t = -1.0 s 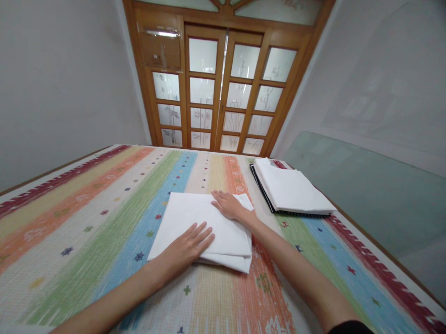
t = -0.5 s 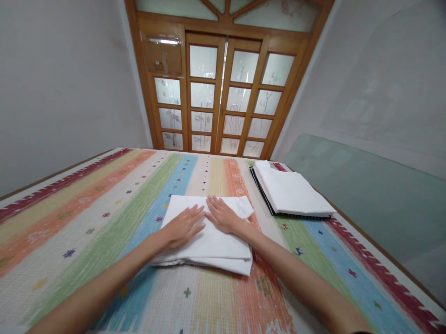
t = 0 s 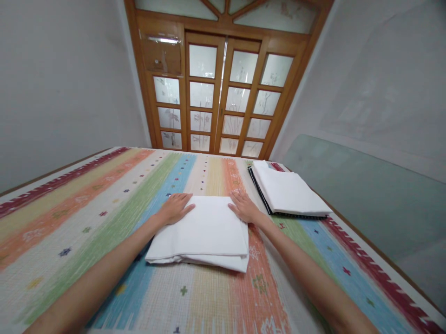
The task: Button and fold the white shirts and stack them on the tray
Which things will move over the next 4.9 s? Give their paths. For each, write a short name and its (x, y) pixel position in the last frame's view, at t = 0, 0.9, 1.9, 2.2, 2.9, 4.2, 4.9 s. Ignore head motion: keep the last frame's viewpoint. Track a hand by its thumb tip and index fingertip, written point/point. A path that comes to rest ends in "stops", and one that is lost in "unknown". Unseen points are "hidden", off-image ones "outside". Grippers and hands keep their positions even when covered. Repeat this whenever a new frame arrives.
folded white shirt: (202, 232) (200, 236) (202, 233) (203, 230) (212, 219) (289, 188) (287, 190)
left hand: (193, 206)/(192, 198) (173, 231)/(160, 238) (177, 244)/(173, 236) (175, 242)/(177, 233) (190, 213)/(190, 207) (272, 184)/(260, 177) (273, 190)/(268, 180)
right hand: (229, 206)/(228, 195) (254, 206)/(250, 203) (228, 239)/(228, 230) (228, 228)/(236, 217) (232, 211)/(230, 205) unknown

